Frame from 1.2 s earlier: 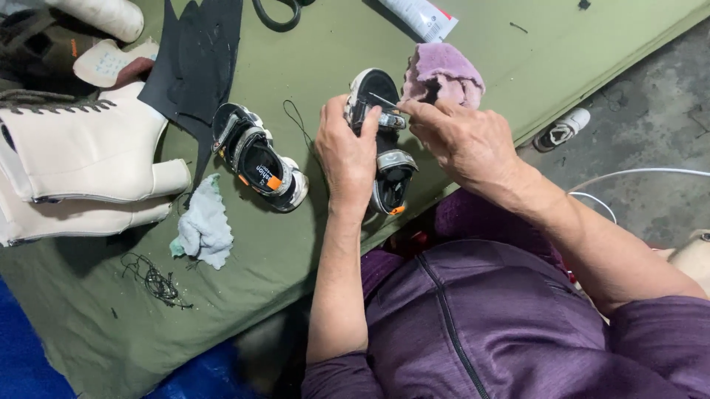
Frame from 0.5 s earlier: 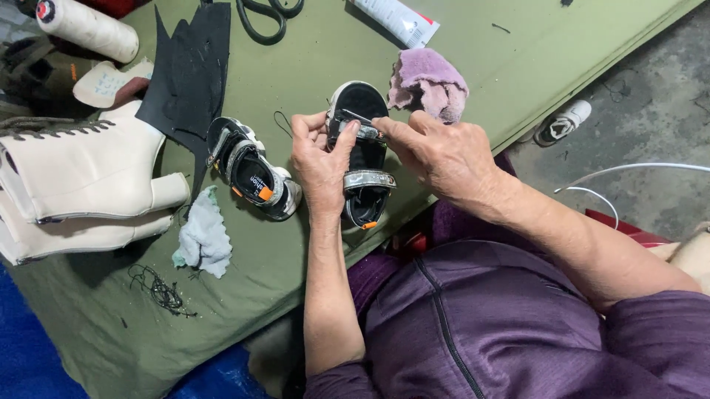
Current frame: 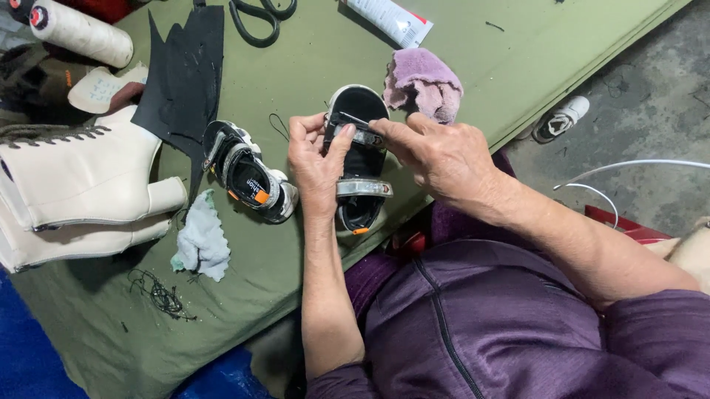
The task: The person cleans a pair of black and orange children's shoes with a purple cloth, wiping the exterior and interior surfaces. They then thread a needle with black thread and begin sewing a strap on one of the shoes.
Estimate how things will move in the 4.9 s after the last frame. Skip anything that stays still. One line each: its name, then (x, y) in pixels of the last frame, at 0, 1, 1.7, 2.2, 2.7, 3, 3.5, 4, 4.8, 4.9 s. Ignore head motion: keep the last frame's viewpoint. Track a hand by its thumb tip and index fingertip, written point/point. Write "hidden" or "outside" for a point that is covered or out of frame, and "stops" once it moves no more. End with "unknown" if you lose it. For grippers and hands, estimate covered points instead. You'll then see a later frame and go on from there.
black and orange child's sandal: (359, 160) (372, 160) (381, 161) (379, 158) (378, 157) (372, 158) (380, 191) (364, 216) (372, 222) (370, 220)
thin metal sewing awl: (364, 123) (376, 122) (385, 120) (383, 114) (381, 108) (372, 113) (395, 153) (363, 173) (355, 184) (352, 183)
left hand: (353, 126)/(326, 116) (362, 131)/(335, 121) (373, 129)/(350, 118) (372, 126)/(353, 110) (371, 122)/(354, 107) (364, 122)/(346, 107) (379, 170)/(359, 148) (358, 187)/(335, 176) (356, 190)/(339, 186) (356, 189)/(339, 184)
right hand: (392, 139)/(380, 129) (400, 141)/(391, 129) (416, 143)/(392, 124) (415, 130)/(390, 116) (403, 123)/(398, 119) (415, 130)/(382, 114) (437, 170)/(402, 148) (402, 172)/(381, 173) (362, 172)/(393, 179) (360, 172)/(385, 175)

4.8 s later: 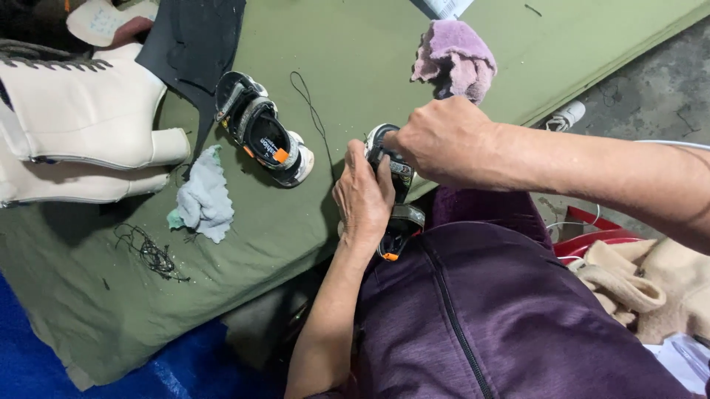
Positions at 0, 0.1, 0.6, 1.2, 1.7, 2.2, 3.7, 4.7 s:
black and orange child's sandal: (396, 193) (393, 192) (391, 189) (396, 192) (397, 195) (389, 187) (325, 222) (315, 225)
thin metal sewing awl: (388, 151) (385, 150) (383, 138) (398, 140) (402, 149) (397, 137) (305, 187) (305, 197)
left hand: (383, 159)/(366, 153) (383, 158)/(365, 152) (382, 156)/(365, 148) (388, 157)/(370, 146) (391, 161)/(369, 149) (389, 152)/(374, 141) (306, 194)/(290, 199) (303, 207)/(285, 210)
right hand: (399, 139)/(427, 150) (395, 139)/(418, 146) (397, 133)/(396, 135) (416, 147)/(410, 142) (428, 160)/(425, 161) (424, 143)/(419, 148) (331, 180)/(332, 187) (331, 208)/(312, 195)

